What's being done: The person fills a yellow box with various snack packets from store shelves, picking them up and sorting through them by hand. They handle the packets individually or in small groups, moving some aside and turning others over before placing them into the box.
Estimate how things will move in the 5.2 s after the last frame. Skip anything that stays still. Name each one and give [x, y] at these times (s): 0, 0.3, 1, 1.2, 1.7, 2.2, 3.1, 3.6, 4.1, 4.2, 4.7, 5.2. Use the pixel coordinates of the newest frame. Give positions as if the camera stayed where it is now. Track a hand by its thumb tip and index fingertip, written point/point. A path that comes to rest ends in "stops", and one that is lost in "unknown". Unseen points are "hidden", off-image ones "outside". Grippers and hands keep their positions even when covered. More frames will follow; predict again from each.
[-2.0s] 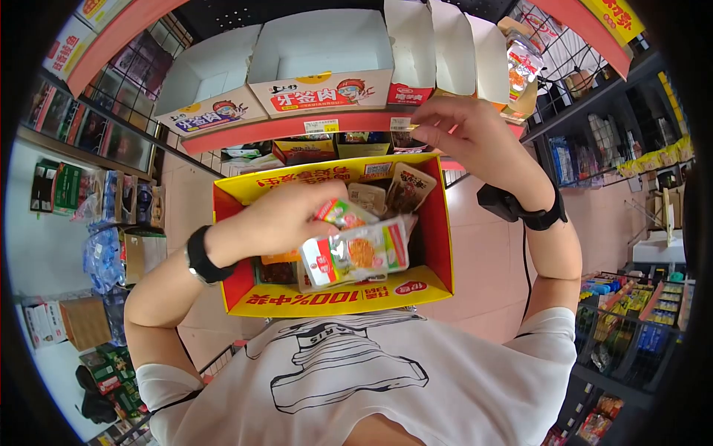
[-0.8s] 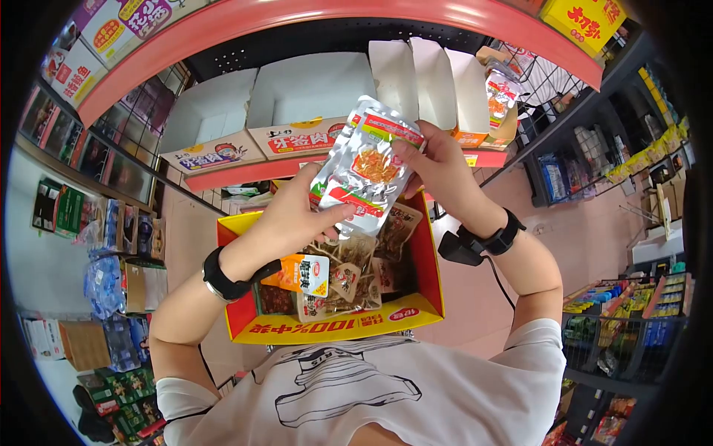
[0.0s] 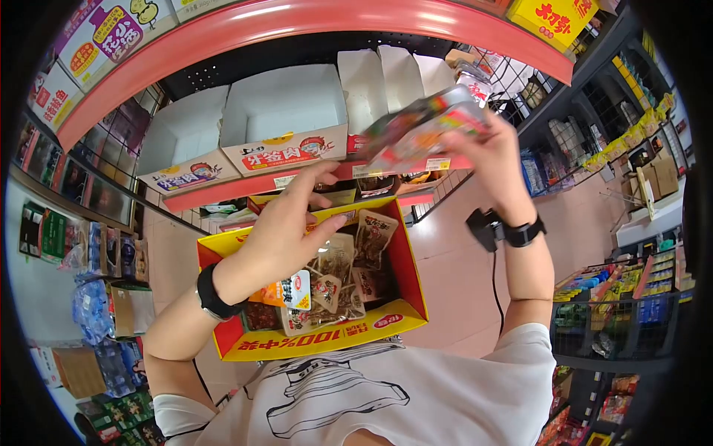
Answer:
bunch of silver, red and green snack packets: [423, 134] [495, 98] [477, 98] [477, 96] [464, 95] [477, 109] stops
orange and white snack packet: [283, 290] [283, 290] [279, 289] [275, 288] [274, 295] [277, 304] [336, 211] [415, 153] [451, 77] [448, 82] [449, 113] [447, 85]
left hand: [335, 221]/[331, 172] [303, 223]/[312, 196] [282, 281]/[284, 267] [268, 286]/[269, 266] [270, 294]/[276, 274] [281, 294]/[279, 282] [309, 190]/[306, 187] [348, 243]/[344, 231] [322, 295]/[332, 263] [321, 297]/[331, 263] [322, 290]/[334, 251] [326, 289]/[334, 260]
right hand: [446, 134]/[445, 112] [507, 106]/[515, 94] [479, 106]/[488, 92] [483, 104]/[495, 84] [447, 112]/[450, 84] [367, 214]/[357, 198] [356, 221]/[353, 218] [436, 145]/[425, 133] [463, 65]/[464, 64] [459, 74]/[457, 71] [456, 107]/[452, 103] [461, 75]/[457, 76]

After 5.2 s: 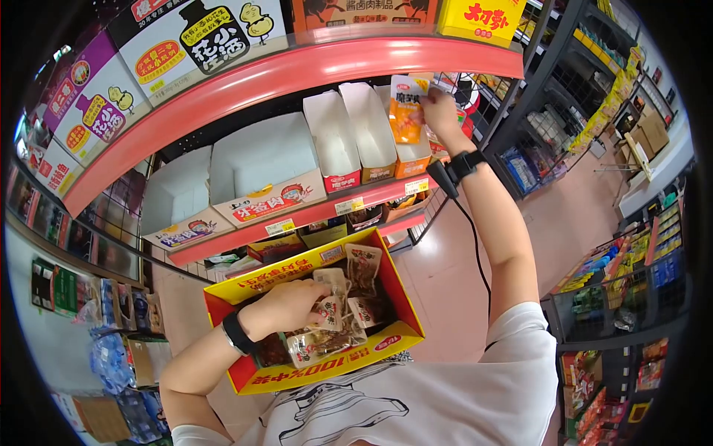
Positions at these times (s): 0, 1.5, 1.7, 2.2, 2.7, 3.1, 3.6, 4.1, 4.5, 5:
orange and white snack packet: [408, 109] [392, 106] stops
beige dried fish packet: [329, 299] [325, 303] [315, 298] [320, 269] [335, 249] [359, 239] [356, 270] [365, 251] [340, 251] [327, 264]
beige dried fish packet: [326, 342] [326, 342] [326, 342] [326, 342] [326, 342] [329, 340] [320, 346] [310, 276] [309, 254] [312, 264]
left hand: [323, 320]/[328, 293] [315, 299]/[315, 289] [306, 282]/[301, 276] [311, 248]/[302, 256] [310, 278]/[305, 264] [322, 341]/[321, 315] [325, 349]/[321, 334] [299, 269]/[306, 255] [294, 252]/[298, 234] [315, 262]/[313, 235]
right hand: [420, 97]/[417, 97] [420, 170]/[413, 156] [418, 163]/[414, 149] [334, 245]/[325, 232] [354, 223]/[344, 219] [380, 212]/[372, 204] [377, 248]/[370, 240] [391, 217]/[378, 205] [362, 228]/[351, 209] [345, 238]/[338, 229]

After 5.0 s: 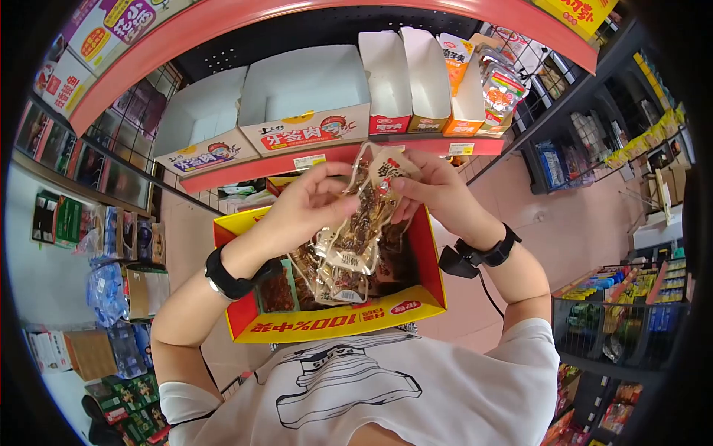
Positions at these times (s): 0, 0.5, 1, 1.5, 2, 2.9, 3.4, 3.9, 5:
beige dried fish packet: [370, 209] [366, 198] [372, 203] [411, 41] [387, 57] [378, 65] [370, 65] stops
beige dried fish packet: [350, 206] [349, 198] [358, 208] [402, 44] [381, 57] [375, 64] stops
beige dried fish packet: [343, 279] [343, 279] [343, 279] [343, 279] [343, 279] [343, 279] [346, 259] [348, 252] [333, 223]
beige dried fish packet: [394, 223] [394, 223] [394, 223] [394, 223] [394, 223] [394, 223] [394, 223] [392, 219] [363, 227]
left hand: [356, 204]/[355, 174] [362, 239]/[366, 198] [360, 242]/[364, 190] [340, 216]/[343, 189] [331, 221]/[338, 203] [329, 252]/[328, 220] [340, 254]/[336, 235] [347, 236]/[350, 229] [341, 203]/[350, 195]
right hand: [394, 183]/[385, 172] [396, 183]/[393, 158] [389, 208]/[378, 191] [437, 33]/[438, 26] [390, 45]/[397, 39] [388, 59]/[382, 37] [377, 165]/[370, 158] [391, 196]/[383, 178] [372, 186]/[371, 181]

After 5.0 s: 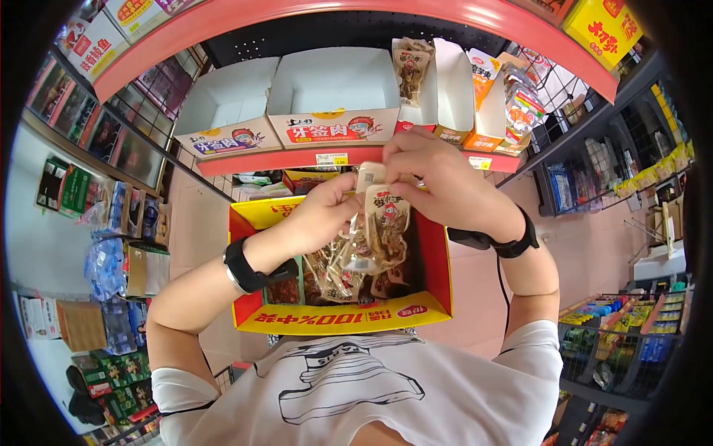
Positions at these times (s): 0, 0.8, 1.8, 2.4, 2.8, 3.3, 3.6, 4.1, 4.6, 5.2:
beige dried fish packet: [362, 217] [393, 191] [421, 74] [413, 79] stops
beige dried fish packet: [387, 226] [404, 183] [427, 70] [416, 78] stops
small stack of beige dried fish packets: [336, 271] [336, 271] [336, 271] [336, 271] [344, 266] [360, 265] [360, 264] [377, 237] [387, 219] [376, 238]
left hand: [364, 201]/[373, 194] [381, 197]/[382, 181] [317, 256]/[304, 231] [325, 255]/[320, 228] [347, 259]/[332, 228] [359, 264]/[348, 239] [354, 271]/[349, 238] [353, 250]/[350, 212] [355, 210]/[363, 206] [357, 216]/[365, 230]
right hand: [399, 187]/[399, 182] [415, 178]/[406, 164] [435, 60]/[438, 48] [442, 65]/[440, 41] [409, 116]/[403, 105] [397, 151]/[393, 142] [395, 164]/[392, 155] [373, 223]/[365, 194] [390, 204]/[380, 183] [390, 228]/[372, 194]

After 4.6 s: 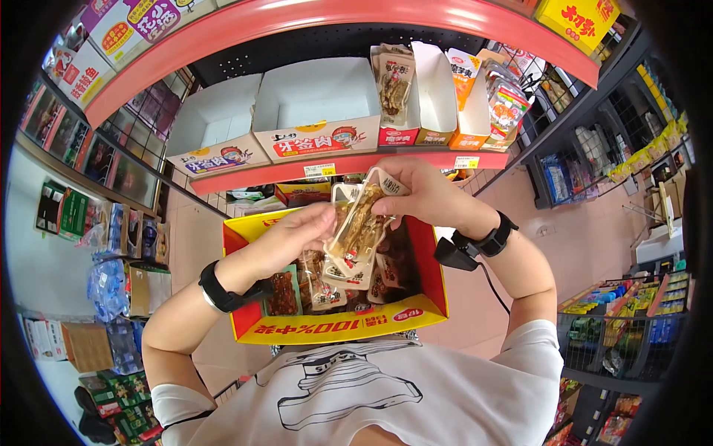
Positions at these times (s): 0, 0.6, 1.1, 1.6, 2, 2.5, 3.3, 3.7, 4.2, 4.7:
small stack of beige dried fish packets: [361, 226] [356, 246] [363, 243] [437, 108] [408, 84] [395, 95] stops
green packet of red snack: [282, 293] [282, 293] [282, 293] [282, 293] [282, 293] [282, 293] [282, 293] [274, 302] [273, 305] [275, 291]
left hand: [339, 220]/[349, 215] [343, 225]/[353, 238] [362, 220]/[361, 242] [327, 230]/[337, 225] [330, 270]/[338, 257] [307, 275]/[305, 262] [274, 284]/[292, 262] [280, 281]/[290, 272] [286, 278]/[287, 277] [269, 278]/[269, 277]
right hand: [374, 211]/[363, 191] [376, 235]/[357, 202] [380, 247]/[367, 216] [451, 112]/[452, 101] [414, 80]/[421, 67] [400, 95]/[399, 67] [400, 130]/[389, 111] [389, 153]/[381, 138] [375, 174]/[368, 162] [362, 205]/[354, 193]

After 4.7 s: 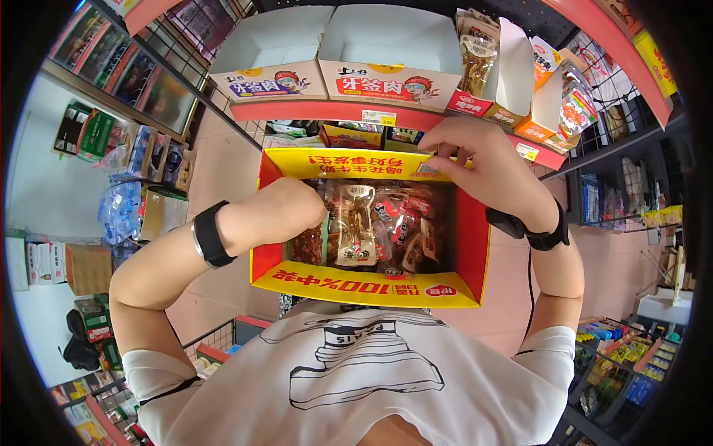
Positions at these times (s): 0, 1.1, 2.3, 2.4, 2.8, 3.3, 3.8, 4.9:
green packet of red snack: [310, 236] [310, 243] [531, 59] [518, 60] [511, 76] [517, 83] stops
beige dried fish packet: [355, 225] [355, 225] [355, 225] [355, 225] [355, 225] [360, 234] [363, 235] [399, 173]
left hand: [304, 220]/[304, 220] [321, 212]/[316, 211] [345, 192]/[354, 183] [345, 194]/[350, 182] [339, 206]/[338, 194] [343, 219]/[362, 182] [341, 216]/[344, 198] [404, 169]/[410, 145]
right hand: [435, 163]/[429, 147] [432, 200]/[431, 183] [546, 54]/[551, 52] [529, 53]/[537, 51] [521, 73]/[526, 62] [449, 194]/[435, 183] [436, 229]/[437, 223] [421, 152]/[422, 145]

